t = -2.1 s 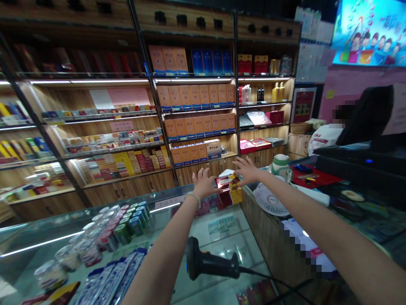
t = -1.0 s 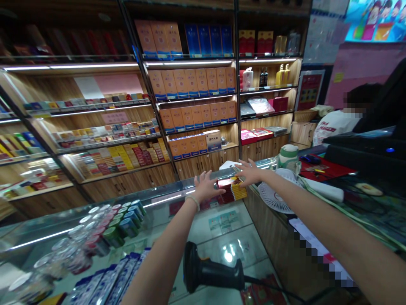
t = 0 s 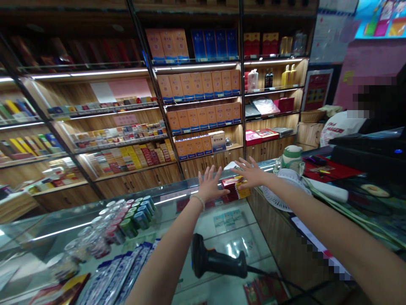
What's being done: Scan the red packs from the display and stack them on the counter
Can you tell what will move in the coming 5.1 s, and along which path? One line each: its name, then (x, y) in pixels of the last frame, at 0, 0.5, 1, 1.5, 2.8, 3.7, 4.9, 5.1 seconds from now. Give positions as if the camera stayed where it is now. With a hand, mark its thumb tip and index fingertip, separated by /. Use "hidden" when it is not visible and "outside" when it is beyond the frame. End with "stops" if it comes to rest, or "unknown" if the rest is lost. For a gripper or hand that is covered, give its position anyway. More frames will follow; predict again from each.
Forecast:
red and yellow pack: (63, 288) (63, 288) (63, 288) (63, 288) (63, 288) outside (146, 229) (163, 222)
left hand: (229, 192)/(221, 168) (214, 192)/(209, 173) (189, 214)/(185, 194) (144, 241)/(142, 217) outside outside (122, 260)/(109, 233) (143, 249)/(131, 226)
right hand: (238, 189)/(231, 170) (228, 191)/(222, 178) (217, 208)/(214, 194) (175, 236)/(174, 220) outside/(75, 293) outside/(78, 296) (157, 241)/(153, 217) (175, 234)/(171, 211)

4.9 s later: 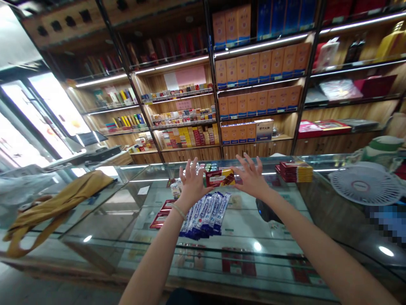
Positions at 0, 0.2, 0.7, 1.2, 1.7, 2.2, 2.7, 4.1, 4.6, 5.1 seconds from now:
red and yellow pack: (220, 178) (232, 176) (246, 172) (252, 172) (257, 173) (256, 171) (264, 177) (258, 176) (255, 174) (253, 174)
left hand: (213, 188)/(206, 171) (224, 187)/(217, 171) (237, 181)/(231, 167) (243, 180)/(238, 167) (254, 184)/(253, 166) (252, 178)/(252, 165) (262, 187)/(260, 169) (253, 187)/(251, 169) (250, 183)/(249, 168) (249, 184)/(247, 168)
right hand: (233, 184)/(231, 168) (245, 184)/(243, 168) (258, 180)/(258, 165) (264, 179)/(263, 165) (265, 181)/(265, 167) (267, 182)/(267, 161) (261, 187)/(260, 170) (266, 183)/(265, 169) (271, 179)/(267, 165) (272, 216)/(270, 201)

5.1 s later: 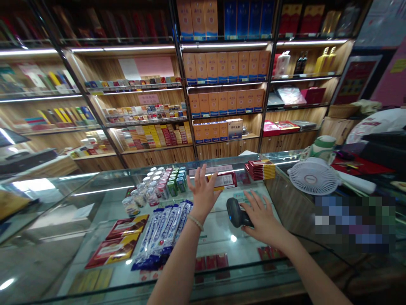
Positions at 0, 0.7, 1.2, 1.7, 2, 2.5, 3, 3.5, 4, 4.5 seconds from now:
black handheld barcode scanner: (243, 217) (246, 210) (247, 210) (243, 212) (242, 216) (246, 219) stops
left hand: (220, 191)/(217, 174) (219, 191)/(215, 174) (219, 191)/(215, 174) (219, 191)/(215, 174) (219, 190)/(215, 174) (219, 191)/(215, 174) (218, 192)/(215, 175) (219, 190)/(214, 171) (229, 189)/(224, 187) (226, 187)/(224, 189)
right hand: (242, 224)/(240, 207) (250, 218)/(246, 204) (250, 216)/(249, 207) (248, 217)/(245, 209) (246, 220)/(243, 212) (245, 202)/(241, 185) (233, 187)/(230, 172) (233, 189)/(233, 172) (230, 189)/(229, 176) (227, 191)/(224, 177)

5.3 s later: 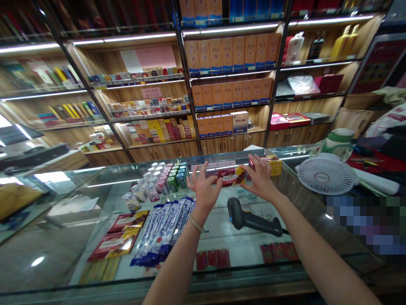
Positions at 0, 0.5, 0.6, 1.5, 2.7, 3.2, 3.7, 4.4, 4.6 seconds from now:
red and yellow pack: (231, 176) (232, 175) (233, 175) (244, 170) (272, 148) (266, 152) (267, 156) stops
left hand: (219, 179)/(220, 183) (226, 188)/(216, 165) (224, 189)/(218, 168) (231, 181)/(228, 166) (263, 157)/(254, 147) (261, 160)/(252, 152) stops
right hand: (241, 182)/(241, 166) (244, 181)/(243, 165) (244, 182)/(243, 166) (253, 178)/(248, 162) (276, 156)/(271, 144) (272, 161)/(268, 150) stops

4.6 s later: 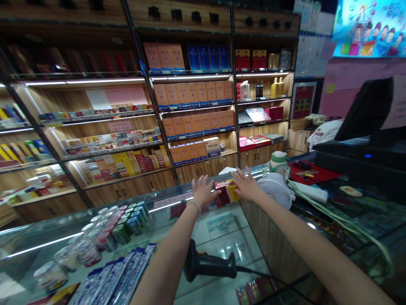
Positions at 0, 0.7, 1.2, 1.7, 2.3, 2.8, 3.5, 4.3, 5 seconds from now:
left hand: (219, 191)/(214, 181) (220, 193)/(213, 178) (212, 196)/(205, 179) (192, 208)/(188, 192) (148, 236)/(144, 216) (73, 284)/(79, 256) outside outside outside
right hand: (234, 190)/(231, 180) (234, 191)/(230, 179) (224, 195)/(221, 180) (209, 206)/(207, 190) (171, 230)/(172, 211) (106, 282)/(115, 250) outside outside outside

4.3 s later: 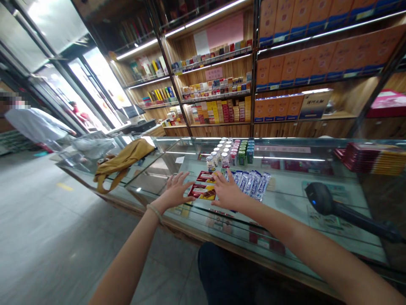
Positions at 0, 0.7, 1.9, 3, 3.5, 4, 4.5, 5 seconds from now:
red and yellow pack: (203, 192) (203, 189) (265, 158) (320, 144) (323, 148) stops
left hand: (193, 199)/(194, 184) (192, 196)/(192, 180) (249, 167)/(244, 150) (292, 155)/(293, 137) (300, 161)/(304, 141) (302, 161)/(305, 143) (315, 166)/(311, 143) (314, 166)/(304, 143)
right hand: (210, 204)/(211, 186) (210, 194)/(212, 180) (273, 165)/(273, 149) (329, 154)/(332, 139) (324, 161)/(328, 143) (319, 164)/(324, 139) (310, 168)/(313, 146) (317, 164)/(323, 144)

